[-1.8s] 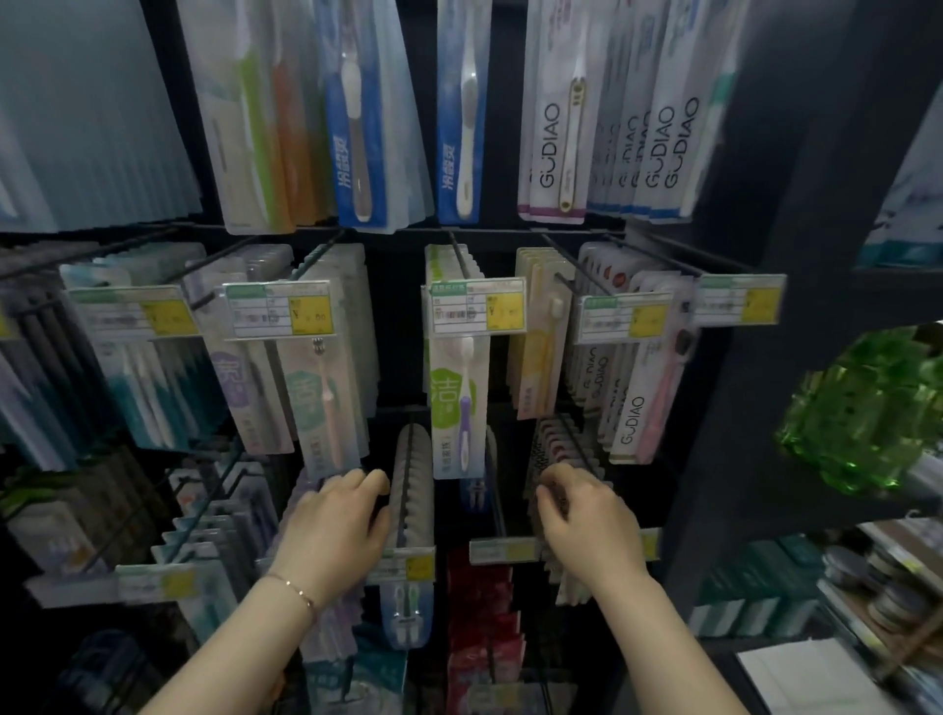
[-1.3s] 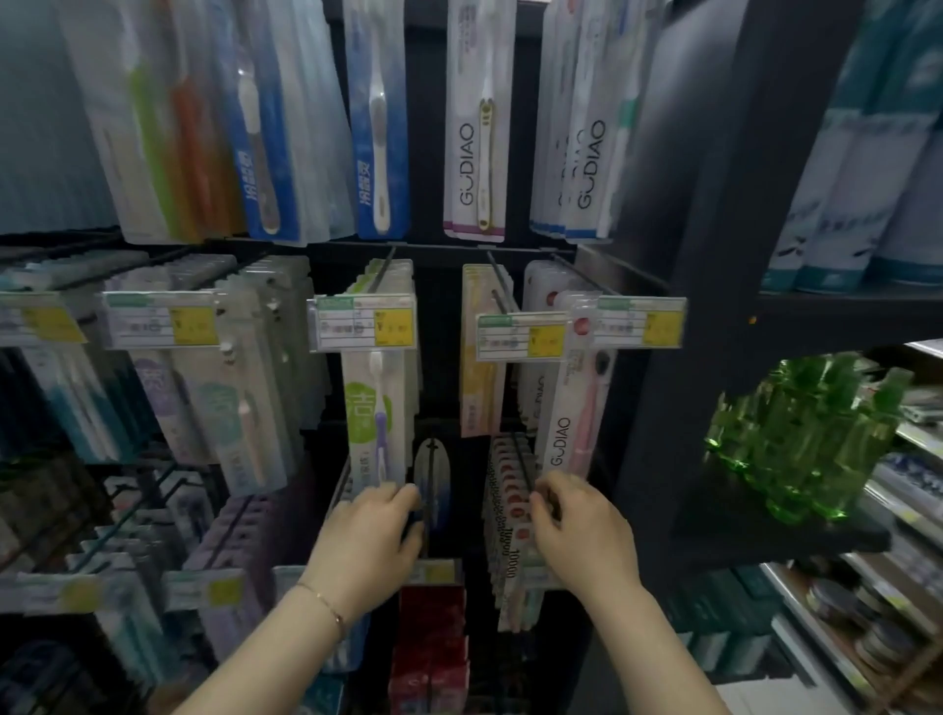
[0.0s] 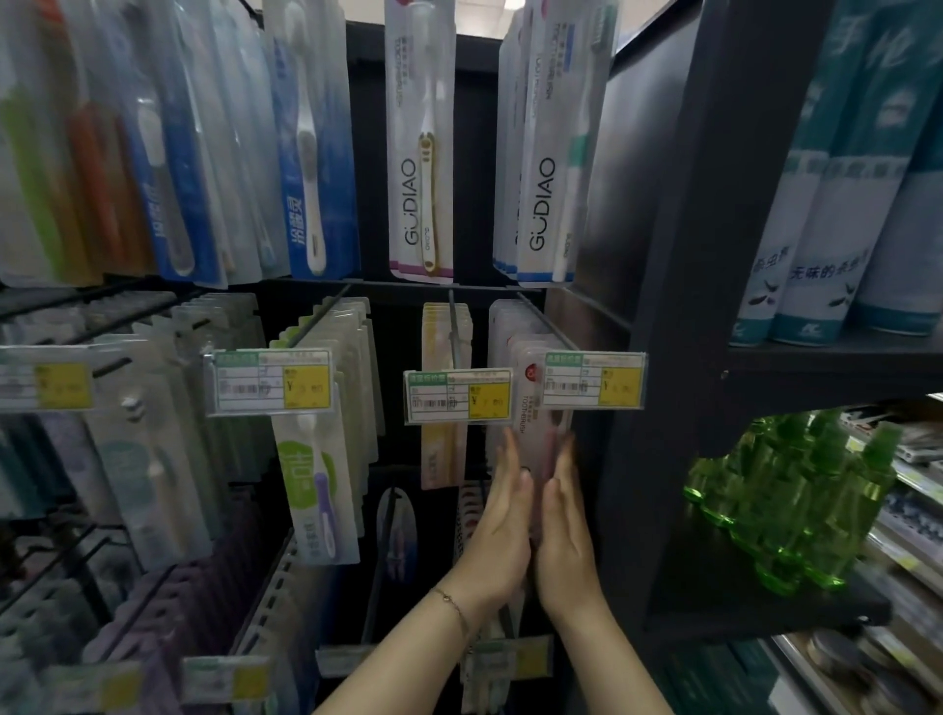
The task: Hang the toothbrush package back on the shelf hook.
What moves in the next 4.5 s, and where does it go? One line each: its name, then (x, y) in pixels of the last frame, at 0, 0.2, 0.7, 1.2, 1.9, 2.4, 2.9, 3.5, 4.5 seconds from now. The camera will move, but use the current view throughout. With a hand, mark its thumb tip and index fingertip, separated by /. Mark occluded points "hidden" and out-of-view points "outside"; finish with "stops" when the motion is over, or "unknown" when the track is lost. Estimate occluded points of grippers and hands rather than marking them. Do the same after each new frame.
pink GUDIAO toothbrush packs: (539, 442) (535, 440) (533, 441) (525, 455) stops
toothbrush packs with pale teal label: (147, 460) (147, 460) (147, 460) (147, 460) (147, 460) (147, 460) (147, 460) (174, 448) (203, 437)
left hand: (532, 467)/(510, 420) (528, 459)/(509, 417) (523, 468)/(498, 422) (469, 540)/(462, 505) (292, 626)/(294, 592) (167, 621)/(174, 587) (125, 492)/(90, 435) (136, 469)/(133, 419) (123, 493)/(146, 456)
right hand: (550, 477)/(562, 429) (541, 468)/(558, 423) (538, 471)/(560, 427) (518, 544)/(533, 502) (360, 625)/(383, 581) (252, 620)/(284, 569) (155, 507)/(193, 444) (154, 481)/(197, 422) (165, 505)/(203, 463)

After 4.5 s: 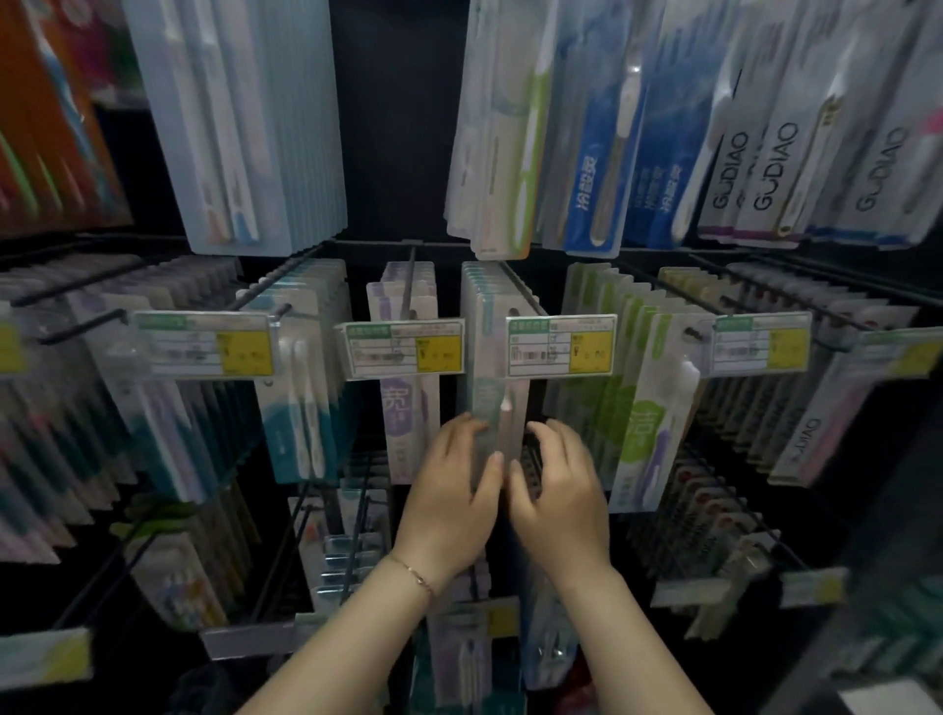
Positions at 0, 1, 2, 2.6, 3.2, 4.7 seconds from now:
lilac rounded toothbrush packs: (461, 641) (461, 641) (458, 641) (459, 640) (462, 620) (462, 620)
small white and teal toothbrush packs: (342, 590) (342, 590) (342, 590) (342, 590) (342, 590) (357, 619)
left hand: (496, 453)/(489, 419) (461, 685)/(470, 644) (465, 657)/(415, 602) (467, 647)/(417, 589) (409, 710)/(410, 668) (351, 669)/(359, 646)
right hand: (514, 463)/(532, 424) (490, 651)/(484, 640) (455, 657)/(480, 607) (443, 666)/(461, 615) (469, 712)/(471, 661) (348, 669)/(376, 619)

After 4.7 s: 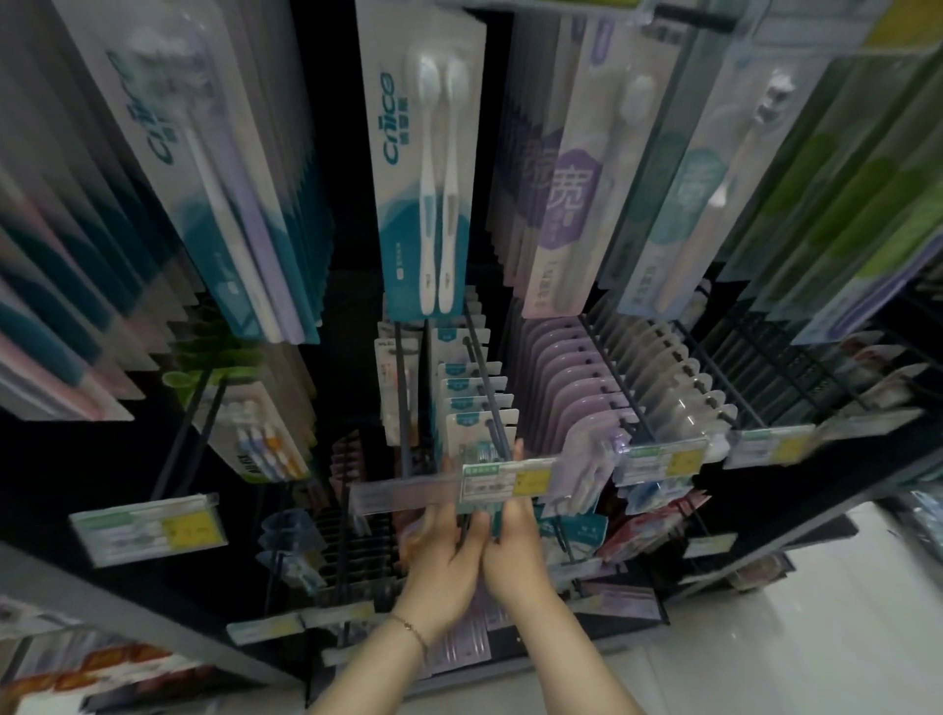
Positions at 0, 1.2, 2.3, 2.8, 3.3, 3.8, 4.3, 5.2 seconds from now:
small white and teal toothbrush packs: (480, 464) (467, 444) stops
green-topped multicolour toothbrush packs: (255, 435) (255, 435) (231, 439) (232, 438) (232, 436) (203, 444) stops
left hand: (483, 511)/(483, 489) (372, 556)/(370, 529) (237, 488)/(237, 460) unknown
right hand: (475, 510)/(487, 463) (477, 552)/(480, 516) (273, 500)/(286, 430) unknown

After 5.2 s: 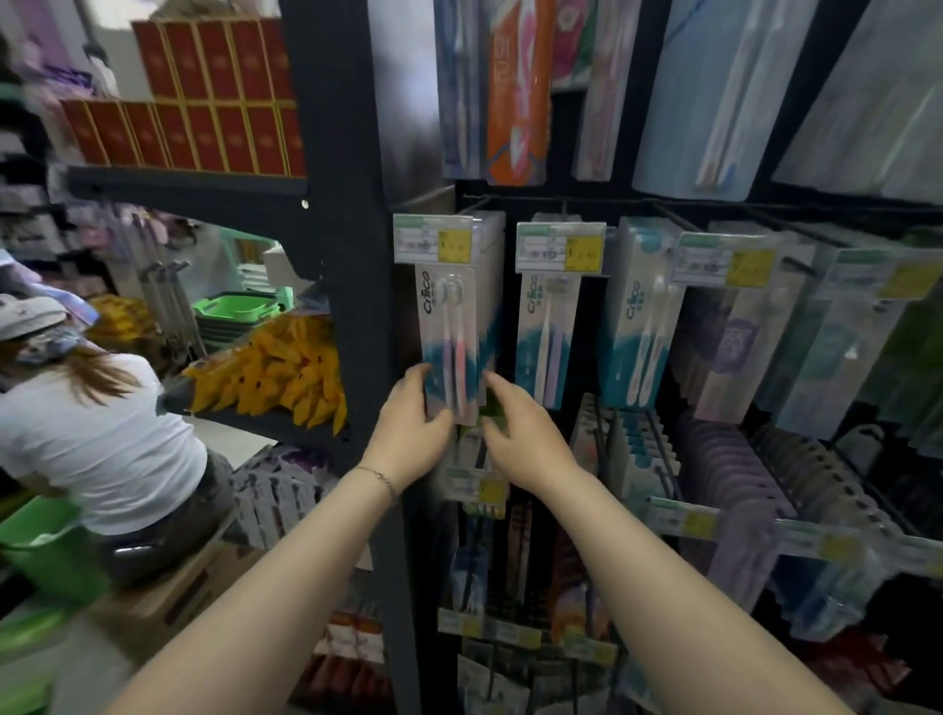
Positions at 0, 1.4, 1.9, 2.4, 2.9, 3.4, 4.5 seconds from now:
left hand: (451, 400)/(434, 359) (473, 389)/(458, 346) (626, 407)/(619, 388) (635, 350)/(628, 283) (640, 342)/(650, 283) (636, 349)/(617, 302) (851, 377)/(821, 307)
right hand: (484, 415)/(484, 364) (573, 392)/(559, 345) (663, 419)/(651, 393) (661, 367)/(679, 302) (661, 353)/(659, 298) (686, 355)/(696, 308) (865, 370)/(881, 314)

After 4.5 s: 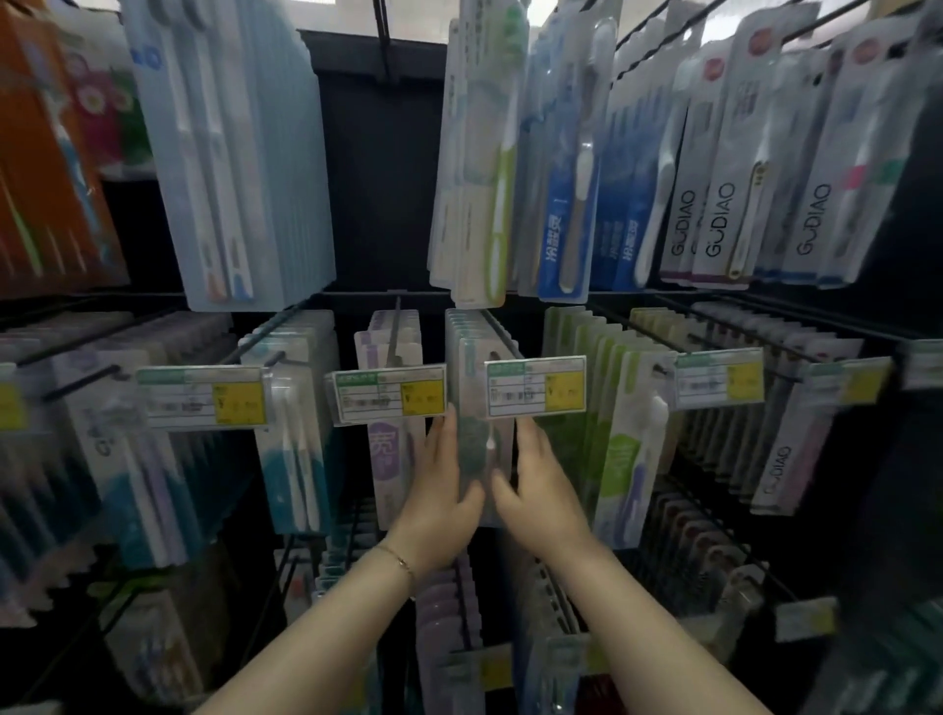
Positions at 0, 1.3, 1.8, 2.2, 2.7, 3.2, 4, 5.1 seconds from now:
toothbrush packs with green label: (631, 457) (631, 457) (631, 457) (631, 457) (656, 452) (637, 443) (629, 451) (624, 453)
left hand: (483, 473)/(452, 400) (485, 522)/(472, 513) (542, 549)/(530, 521) (599, 521)/(589, 459) (672, 467)/(628, 405) (657, 442)/(627, 388) (599, 484)/(558, 436) (371, 567)/(366, 521)
right hand: (494, 463)/(498, 403) (548, 516)/(542, 491) (666, 549)/(664, 534) (700, 504)/(693, 445) (665, 473)/(689, 400) (643, 458)/(661, 388) (647, 471)/(650, 414) (457, 561)/(465, 511)

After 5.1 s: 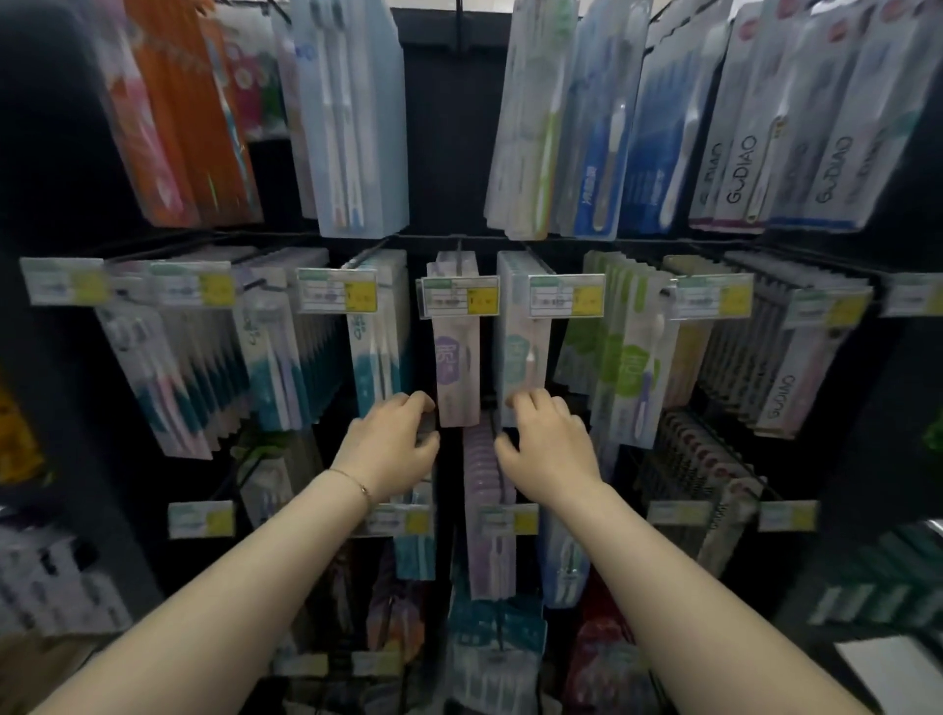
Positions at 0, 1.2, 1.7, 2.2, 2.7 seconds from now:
left hand: (439, 425)/(435, 399) (450, 340)/(432, 301) (479, 320)/(441, 265) (471, 323)/(448, 292) (447, 349)/(436, 313)
right hand: (500, 427)/(507, 399) (461, 364)/(475, 315) (460, 353)/(461, 312) (461, 343)/(469, 316) (459, 354)/(478, 320)

